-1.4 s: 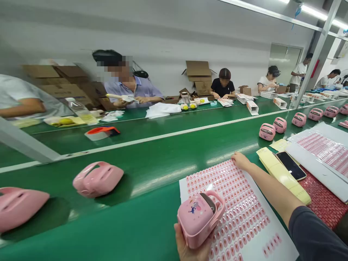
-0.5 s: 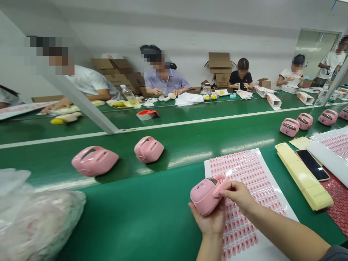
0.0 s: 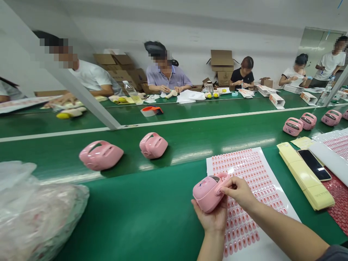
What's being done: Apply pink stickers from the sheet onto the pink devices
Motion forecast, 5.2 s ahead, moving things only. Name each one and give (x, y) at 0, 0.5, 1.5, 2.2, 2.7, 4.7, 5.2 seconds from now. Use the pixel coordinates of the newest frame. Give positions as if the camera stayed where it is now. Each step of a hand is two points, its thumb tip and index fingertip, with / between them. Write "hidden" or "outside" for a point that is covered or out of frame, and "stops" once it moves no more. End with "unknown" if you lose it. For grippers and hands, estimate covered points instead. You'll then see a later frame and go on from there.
pink toy speaker with handle: (210, 193) (210, 193) (244, 196) (245, 197) (245, 195) (265, 129) (265, 129)
left hand: (194, 198)/(206, 182) (195, 198)/(207, 180) (247, 209)/(230, 185) (244, 209)/(229, 186) (240, 212)/(227, 187) (232, 192)/(231, 190) (222, 188)/(220, 190)
right hand: (219, 190)/(222, 192) (220, 189)/(222, 192) (243, 185)/(237, 180) (243, 188)/(240, 192) (243, 194)/(232, 175) (261, 185)/(257, 174) (259, 183)/(254, 171)

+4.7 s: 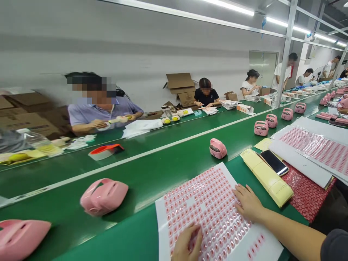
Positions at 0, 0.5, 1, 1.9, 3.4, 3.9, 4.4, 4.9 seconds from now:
pink toy speaker with handle: (104, 196) (104, 196) (104, 196) hidden (217, 217) (216, 216) (210, 215) (208, 215)
left hand: (201, 231)/(202, 228) (187, 232)/(186, 235) (181, 231)/(181, 249) unknown
right hand: (237, 205)/(231, 193) (233, 203)/(227, 192) (233, 207)/(225, 198) (238, 211)/(232, 204) (248, 152)/(249, 153) (247, 149)/(249, 150) (239, 152)/(242, 155) (208, 210)/(214, 207)

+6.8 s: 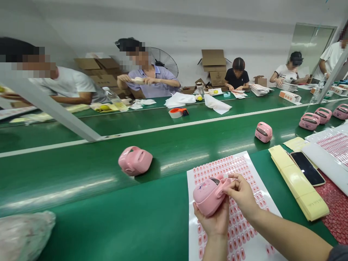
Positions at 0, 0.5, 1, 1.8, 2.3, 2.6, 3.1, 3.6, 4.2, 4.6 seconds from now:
pink toy speaker with handle: (210, 195) (211, 196) (212, 196) (247, 198) (248, 201) (248, 199) (248, 196) (247, 195) (236, 188) (233, 136)
left hand: (200, 200)/(205, 181) (200, 201)/(212, 183) (203, 201)/(211, 182) (245, 214)/(231, 186) (245, 214)/(236, 185) (246, 213)/(237, 184) (242, 213)/(232, 184) (246, 211)/(236, 183) (230, 204)/(226, 185) (248, 194)/(247, 196)
right hand: (221, 190)/(227, 178) (224, 189)/(222, 184) (219, 193)/(224, 173) (247, 183)/(237, 163) (247, 190)/(227, 176) (253, 194)/(234, 177) (244, 201)/(238, 164) (241, 188)/(241, 166) (245, 167)/(241, 156) (236, 134)/(238, 126)

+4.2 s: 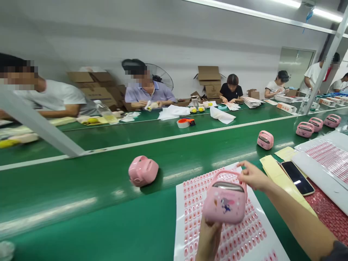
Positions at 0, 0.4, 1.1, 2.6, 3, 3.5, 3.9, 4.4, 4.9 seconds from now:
pink toy speaker with handle: (225, 201) (222, 148) (238, 145) stops
pink toy speaker with handle: (144, 171) (144, 171) (144, 171) (228, 212) (220, 206) (223, 205) (222, 204) (220, 205) (218, 205)
left hand: (221, 220)/(217, 200) (241, 209)/(240, 211) (167, 181)/(164, 179) (204, 210)/(219, 199) (204, 206)/(207, 196) (205, 205)/(208, 193) (211, 205)/(207, 197) (212, 206)/(209, 199) (208, 204)/(209, 197)
right hand: (236, 179)/(233, 168) (229, 145)/(231, 138) (220, 188)/(218, 177) (250, 162)/(248, 157) (265, 158)/(264, 160) (264, 157)/(264, 159) (237, 183)/(240, 187) (227, 204)/(230, 205) (230, 202)/(228, 203)

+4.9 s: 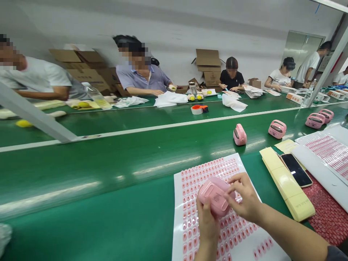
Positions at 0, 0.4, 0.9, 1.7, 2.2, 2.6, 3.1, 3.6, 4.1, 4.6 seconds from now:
pink toy speaker with handle: (216, 196) (208, 195) (199, 199) (200, 199) (198, 200) (205, 195) (209, 192) (224, 195) stops
left hand: (206, 194)/(206, 186) (190, 198)/(200, 186) (186, 201)/(193, 186) (188, 203)/(195, 187) (188, 201)/(193, 187) (189, 197)/(196, 187) (198, 191)/(201, 183) (231, 202)/(209, 182) (233, 203)/(214, 183) (232, 203)/(214, 184)
right hand: (228, 192)/(226, 193) (225, 159)/(216, 149) (215, 174)/(220, 157) (211, 194)/(212, 175) (203, 199)/(213, 167) (225, 160)/(221, 146) (220, 159)/(222, 144) (218, 185)/(215, 159) (223, 187)/(222, 163) (223, 186)/(223, 165)

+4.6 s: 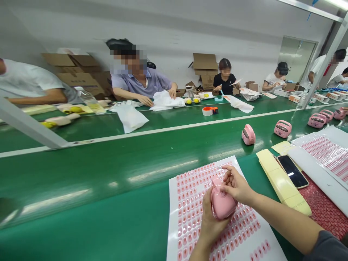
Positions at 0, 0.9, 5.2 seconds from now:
pink toy speaker with handle: (223, 199) (227, 201) (242, 137)
right hand: (220, 190)/(220, 169) (224, 179)/(225, 167) (286, 201)/(278, 197)

